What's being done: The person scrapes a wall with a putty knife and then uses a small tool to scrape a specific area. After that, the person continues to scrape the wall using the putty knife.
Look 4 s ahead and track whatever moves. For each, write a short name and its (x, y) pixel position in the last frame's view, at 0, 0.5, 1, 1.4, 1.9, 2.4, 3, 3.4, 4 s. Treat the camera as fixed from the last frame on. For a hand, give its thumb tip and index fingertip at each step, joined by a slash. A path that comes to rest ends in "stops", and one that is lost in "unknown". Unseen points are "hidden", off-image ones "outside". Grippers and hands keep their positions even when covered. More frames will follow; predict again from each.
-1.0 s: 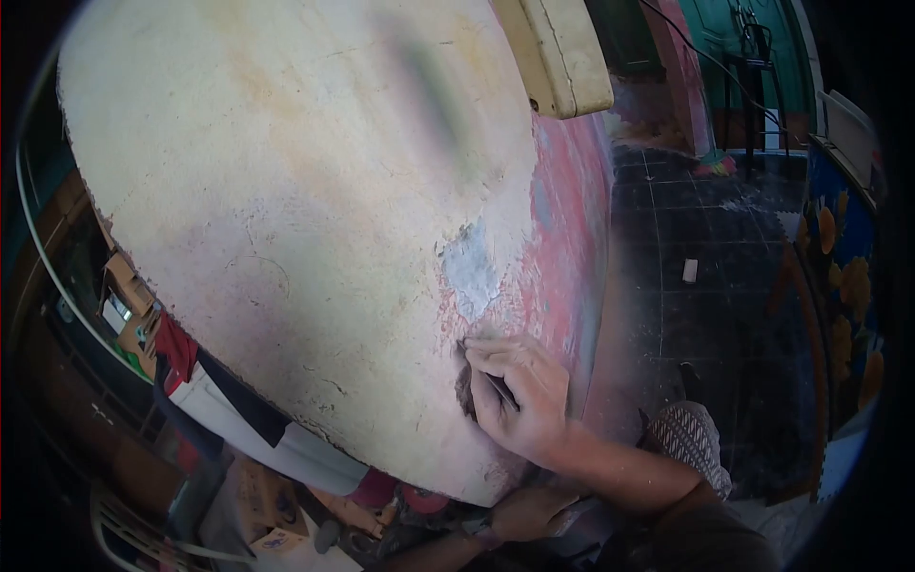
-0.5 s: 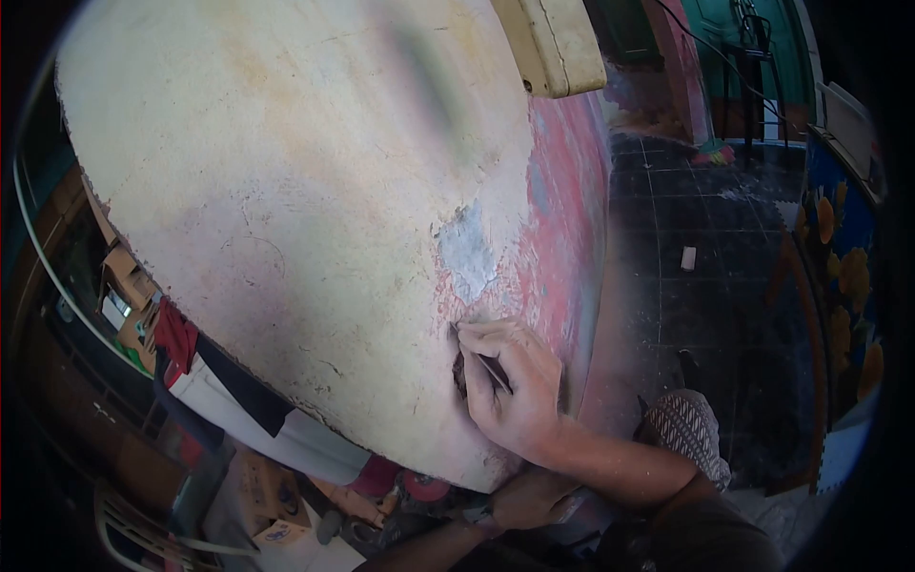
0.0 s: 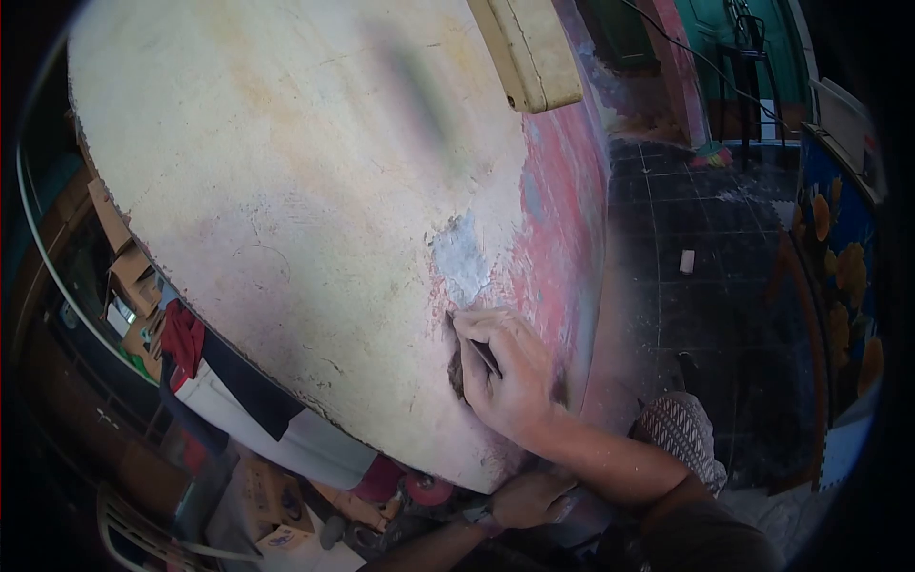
putty knife with wooden handle: (490, 363) (484, 386) (483, 377) (494, 343) (578, 321) (603, 331) (513, 352) (522, 320) (515, 320)
dark putty-stained scraper blade: (569, 503) (565, 507) (564, 505) (565, 506) (569, 493) (586, 463) (587, 490) (587, 505) (582, 512)
left hand: (566, 503)/(581, 477) (565, 505)/(581, 477) (567, 507)/(582, 481) (564, 506)/(581, 481) (567, 491)/(569, 475) (578, 465)/(576, 455) (565, 492)/(580, 472) (572, 502)/(588, 487) (568, 504)/(581, 489)
right hand: (466, 340)/(464, 334) (458, 361)/(455, 344) (458, 350)/(456, 348) (469, 322)/(469, 308) (560, 273)/(558, 270) (578, 285)/(572, 284) (503, 331)/(502, 301) (507, 308)/(507, 291) (495, 306)/(495, 292)

